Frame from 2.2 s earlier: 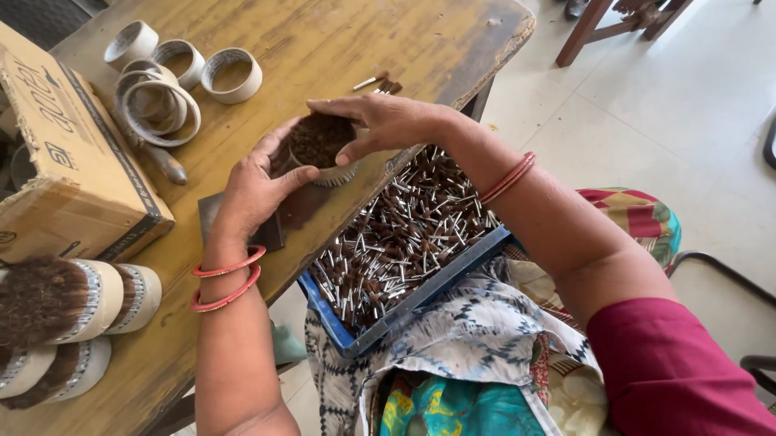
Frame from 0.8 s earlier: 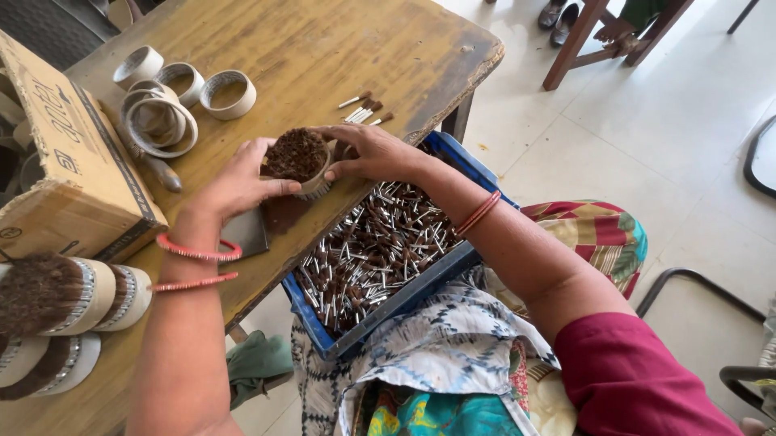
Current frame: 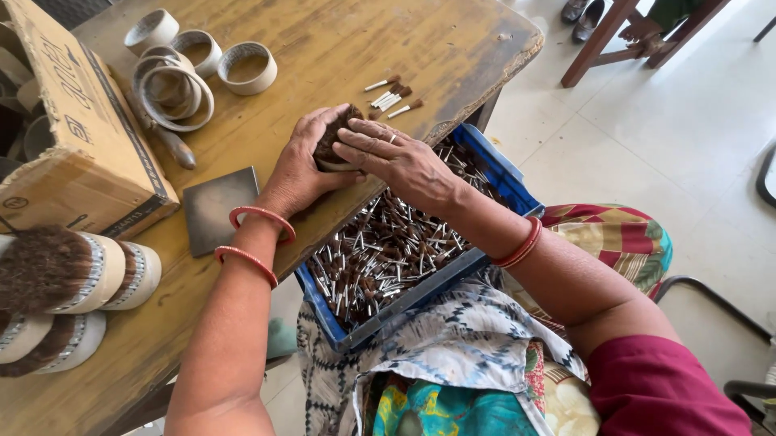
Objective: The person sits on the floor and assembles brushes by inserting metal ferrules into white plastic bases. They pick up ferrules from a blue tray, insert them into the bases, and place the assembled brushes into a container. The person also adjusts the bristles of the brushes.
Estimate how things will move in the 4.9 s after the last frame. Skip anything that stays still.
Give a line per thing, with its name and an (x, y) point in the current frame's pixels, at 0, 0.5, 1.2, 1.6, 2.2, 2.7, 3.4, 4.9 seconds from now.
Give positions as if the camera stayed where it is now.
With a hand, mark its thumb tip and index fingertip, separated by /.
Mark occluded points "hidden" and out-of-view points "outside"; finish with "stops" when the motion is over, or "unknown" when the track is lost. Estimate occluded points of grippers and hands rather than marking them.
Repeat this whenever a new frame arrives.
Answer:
brown brush bundle in a cream ring: (338, 142) (338, 141) (326, 161) (319, 162) (308, 163) (324, 175) (317, 169) (322, 164)
left hand: (361, 181)/(340, 104) (363, 176)/(327, 93) (365, 180)/(263, 131) (355, 174)/(264, 125) (353, 177)/(257, 118) (331, 193)/(302, 146) (316, 198)/(284, 142) (325, 210)/(292, 146)
right hand: (375, 169)/(334, 143) (379, 169)/(336, 147) (345, 143)/(328, 86) (315, 190)/(297, 104) (310, 198)/(288, 113) (343, 200)/(313, 132) (341, 194)/(318, 124) (346, 204)/(309, 136)

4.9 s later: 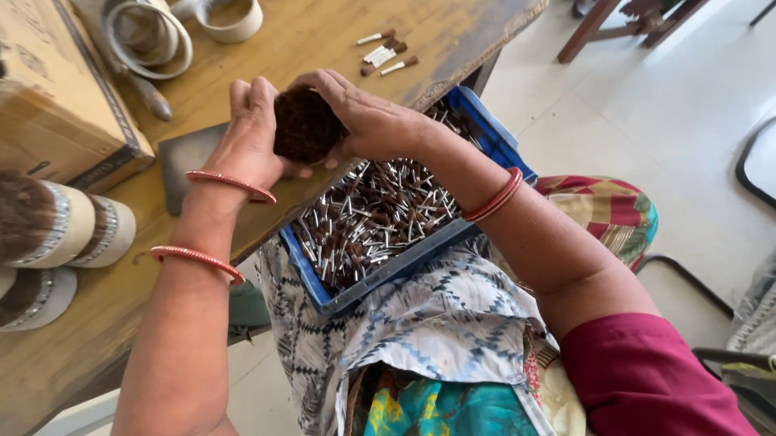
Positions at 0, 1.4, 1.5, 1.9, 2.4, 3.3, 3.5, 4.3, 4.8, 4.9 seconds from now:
brown brush bundle in a cream ring: (308, 125) (289, 113) (294, 122) (306, 126) (247, 120) (117, 201) (213, 208) (223, 175) (167, 176) (201, 180)
left hand: (311, 176)/(276, 104) (288, 158)/(260, 105) (296, 165)/(274, 97) (317, 174)/(278, 100) (283, 149)/(222, 97) (211, 198)/(86, 174) (230, 220)/(129, 186) (264, 196)/(193, 154) (229, 204)/(104, 149) (230, 194)/(130, 159)
right hand: (334, 169)/(293, 92) (316, 148)/(295, 79) (312, 156)/(289, 82) (333, 161)/(284, 95) (367, 135)/(343, 80) (457, 143)/(455, 122) (455, 146)/(450, 126) (466, 134)/(467, 111) (468, 134)/(469, 118) (466, 134)/(466, 121)

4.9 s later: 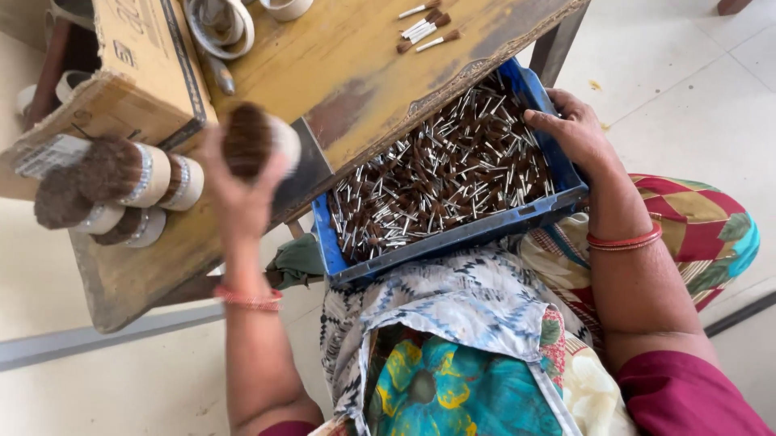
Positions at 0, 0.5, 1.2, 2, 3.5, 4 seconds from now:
brown brush bundle in a cream ring: (257, 144) (269, 151) (263, 139) (233, 137) (277, 144) (206, 147)
left hand: (278, 159)/(205, 122) (304, 168)/(231, 120) (295, 154)/(230, 115) (296, 159)/(218, 116) (304, 162)/(245, 109) (289, 160)/(206, 105)

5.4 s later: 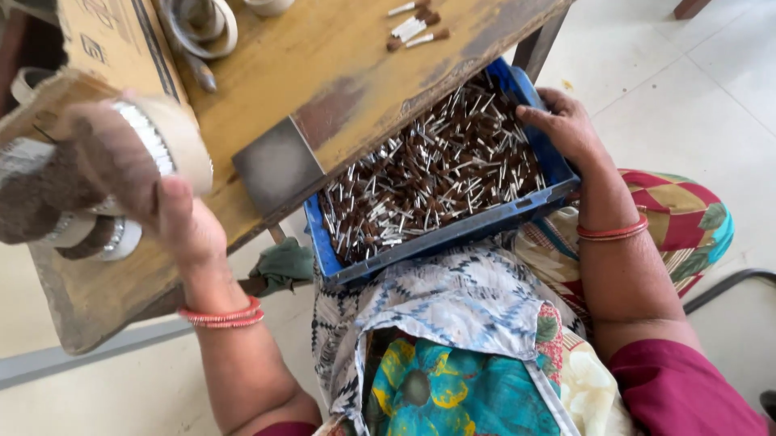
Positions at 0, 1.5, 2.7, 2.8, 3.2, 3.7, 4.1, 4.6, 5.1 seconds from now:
brown brush bundle in a cream ring: (143, 154) (250, 147) (254, 159) (160, 154) (259, 171) (247, 151) (262, 162) (263, 179) (245, 159)
left hand: (223, 165)/(168, 113) (263, 163)/(192, 126) (296, 179)/(229, 129) (243, 182)/(182, 121) (295, 184)/(215, 139) (284, 162)/(225, 134) (305, 185)/(237, 129) (296, 195)/(221, 147) (279, 170)/(220, 146)

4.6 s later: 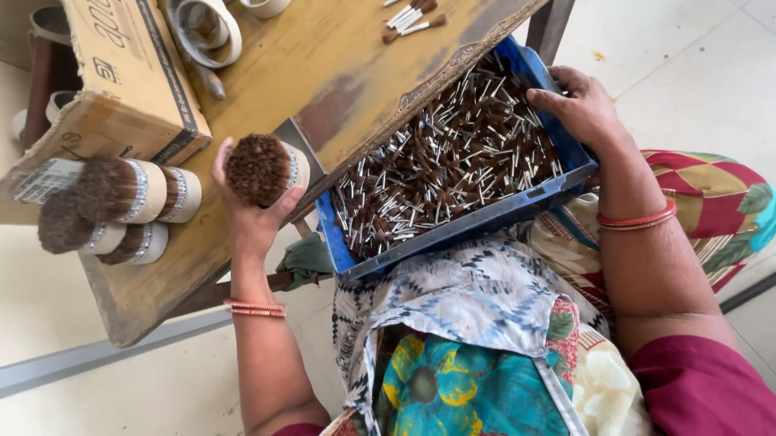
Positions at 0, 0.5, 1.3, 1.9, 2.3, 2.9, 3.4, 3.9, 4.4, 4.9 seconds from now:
brown brush bundle in a cream ring: (267, 171) (251, 152) (256, 158) (369, 197) (345, 198) (147, 261) (146, 269) stops
empty cream ring: (266, 5) (266, 5) (266, 5) (266, 5) (266, 5) (266, 5) (266, 5) (266, 5) (266, 5) (337, 59)
left hand: (298, 186)/(226, 141) (282, 162)/(227, 140) (285, 174)/(231, 144) (316, 203)/(370, 167) (287, 202)/(332, 158) (181, 264)/(66, 271) (231, 185)/(166, 162) (131, 119)/(67, 84) outside (341, 117)/(316, 59)
right hand: (533, 93)/(544, 74) (536, 88)/(545, 70) (538, 90)/(551, 72) (425, 243)/(413, 139) (395, 266)/(361, 240) (531, 107)/(528, 83) (534, 101)/(534, 71) (533, 107)/(534, 77) (532, 105)/(533, 76) (546, 102)/(561, 63)

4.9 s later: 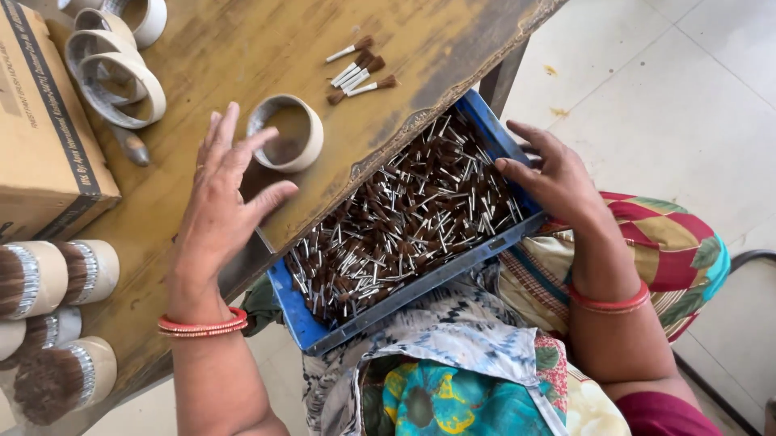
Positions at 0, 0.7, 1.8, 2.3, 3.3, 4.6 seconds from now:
empty cream ring: (285, 133) (284, 165) stops
handful of small metal-ferruled brushes: hidden hidden (416, 181) (411, 199) (403, 193) (408, 204)
left hand: (293, 186)/(262, 127) (393, 302)/(364, 217) (405, 225)/(380, 176) (423, 227)/(413, 196) (422, 219)/(414, 196) (401, 175)/(414, 173)
right hand: (498, 161)/(508, 122) (489, 174)/(506, 142) (490, 164)/(503, 138) (429, 229)/(412, 145) (408, 210)/(404, 163) (411, 206)/(405, 193)

